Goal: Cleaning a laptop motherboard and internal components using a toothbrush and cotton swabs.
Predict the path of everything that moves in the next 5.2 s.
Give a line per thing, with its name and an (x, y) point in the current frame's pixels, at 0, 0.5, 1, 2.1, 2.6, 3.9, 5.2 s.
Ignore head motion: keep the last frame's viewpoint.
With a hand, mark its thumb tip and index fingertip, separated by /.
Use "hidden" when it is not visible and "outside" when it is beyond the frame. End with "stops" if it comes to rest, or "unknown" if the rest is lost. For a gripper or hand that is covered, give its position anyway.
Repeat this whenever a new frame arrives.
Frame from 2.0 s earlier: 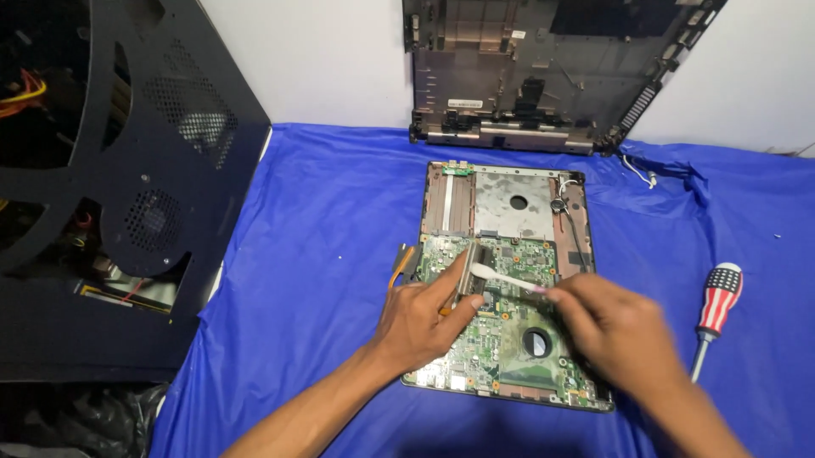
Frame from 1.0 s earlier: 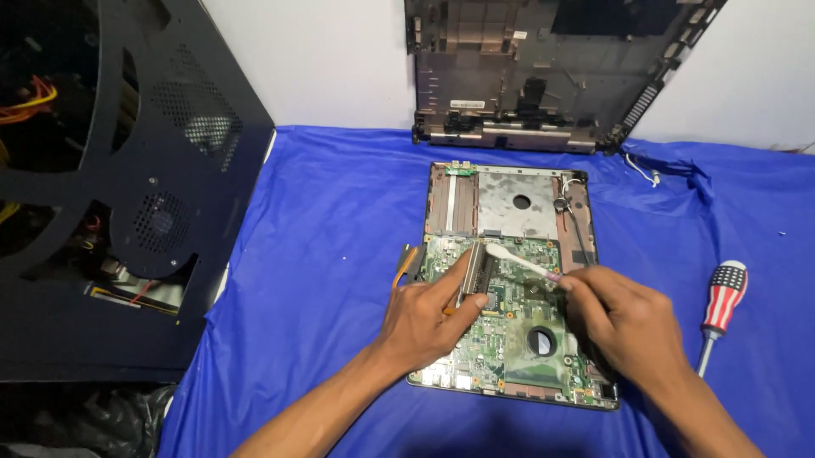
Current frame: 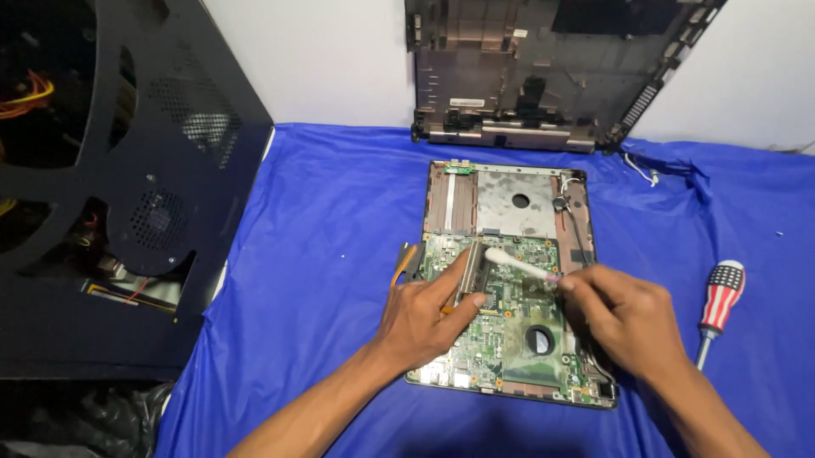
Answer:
white and pink toothbrush: (536, 271) (540, 258) (519, 289) (525, 280) (532, 281) (540, 275) (548, 271)
right hand: (565, 293)/(560, 296) (569, 283)/(566, 285) (551, 301)/(549, 297) (549, 290)/(546, 295) (567, 292)/(550, 283) (580, 282)/(560, 278) (566, 288)/(563, 267)

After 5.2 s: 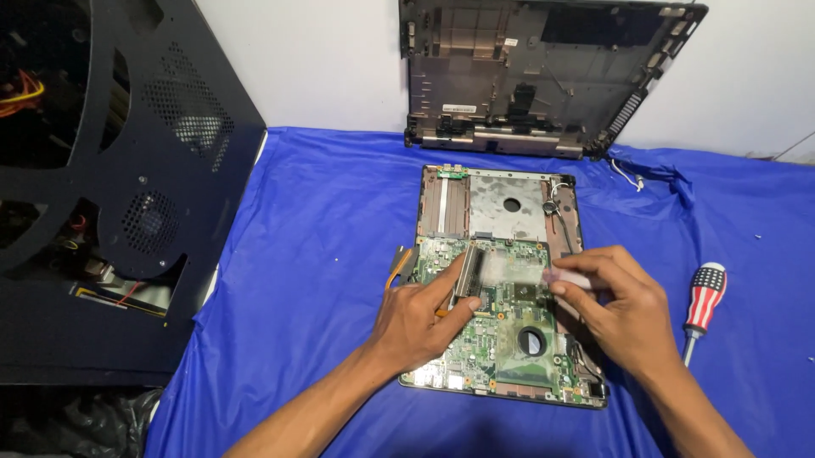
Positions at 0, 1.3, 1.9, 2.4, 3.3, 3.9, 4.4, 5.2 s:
white and pink toothbrush: (541, 274) (539, 259) (524, 280) (530, 278) (527, 279) (527, 276) (527, 272) (523, 268)
right hand: (559, 290)/(556, 270) (561, 280)/(554, 270) (555, 291)/(541, 277) (559, 294)/(541, 275) (562, 298)/(540, 273) (560, 297)/(540, 271) (554, 297)/(536, 268) (568, 297)/(539, 264)

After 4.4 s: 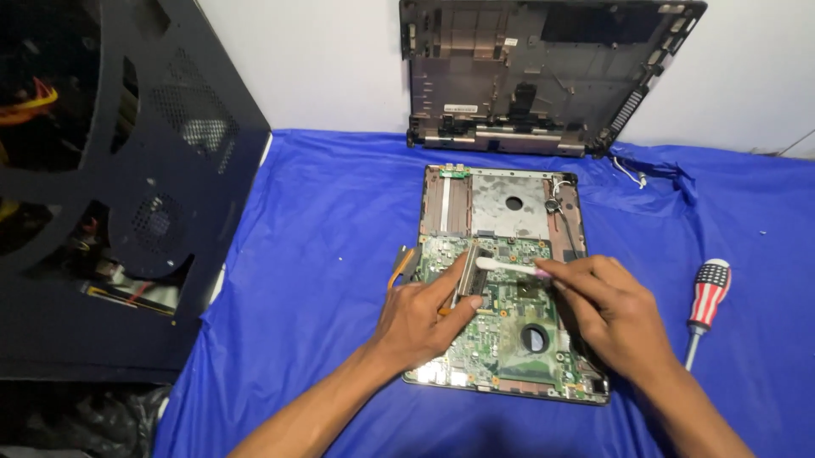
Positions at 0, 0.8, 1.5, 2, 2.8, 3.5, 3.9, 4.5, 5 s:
white and pink toothbrush: (527, 270) (523, 266) (511, 294) (526, 282) (556, 246) (531, 296) (537, 274) (551, 259) (528, 287)
left hand: (475, 299)/(469, 245) (474, 298)/(466, 249) (474, 298)/(469, 250) (474, 299)/(468, 248) (474, 302)/(469, 254) (488, 309)/(474, 260) (491, 312)/(475, 265) (489, 311)/(474, 266) (482, 307)/(467, 259)
right hand: (554, 294)/(536, 265) (568, 293)/(539, 261) (549, 299)/(531, 286) (562, 287)/(542, 274) (586, 270)/(569, 252) (577, 295)/(554, 276) (575, 293)/(550, 274) (583, 277)/(560, 257) (561, 295)/(540, 280)

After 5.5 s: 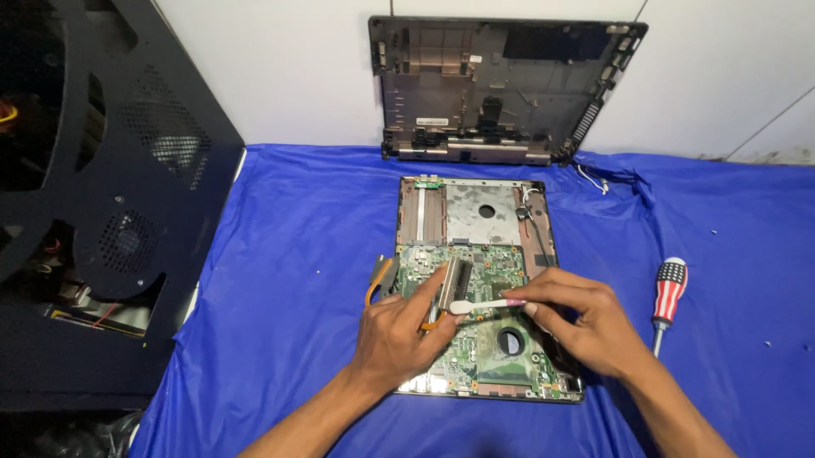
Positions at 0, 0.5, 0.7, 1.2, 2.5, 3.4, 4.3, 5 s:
white and pink toothbrush: (503, 303) (497, 295) (503, 276) (500, 293) (499, 296) (499, 287) (491, 294) (505, 283)
finned heatsink with copper heat pipe: (453, 286) (453, 284) (448, 286) (449, 280) (434, 277) (439, 281) (446, 286) (435, 276)

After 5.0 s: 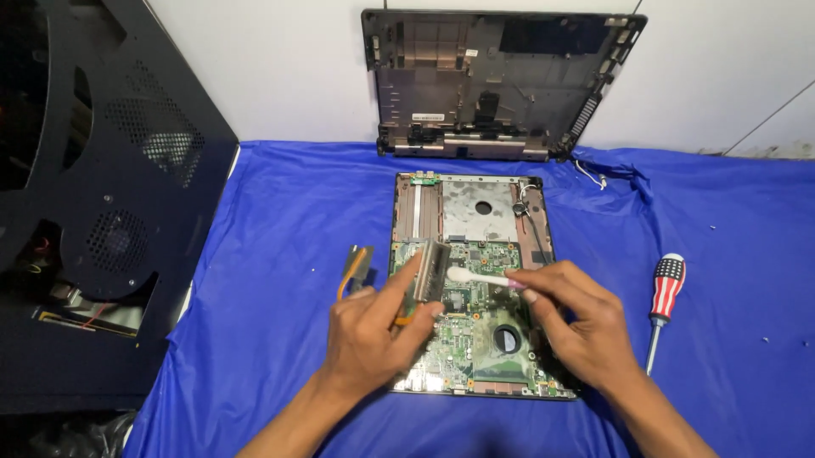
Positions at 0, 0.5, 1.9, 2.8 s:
white and pink toothbrush: (502, 281) (500, 279) (505, 271) (460, 290)
finned heatsink with copper heat pipe: (430, 275) (427, 274) (402, 255) (377, 274)
left hand: (438, 308)/(430, 260) (435, 305)/(427, 258) (411, 282)/(396, 244) (376, 295)/(367, 264)
right hand: (525, 295)/(508, 274) (523, 296)/(506, 272) (530, 292)/(516, 273) (500, 338)/(477, 302)

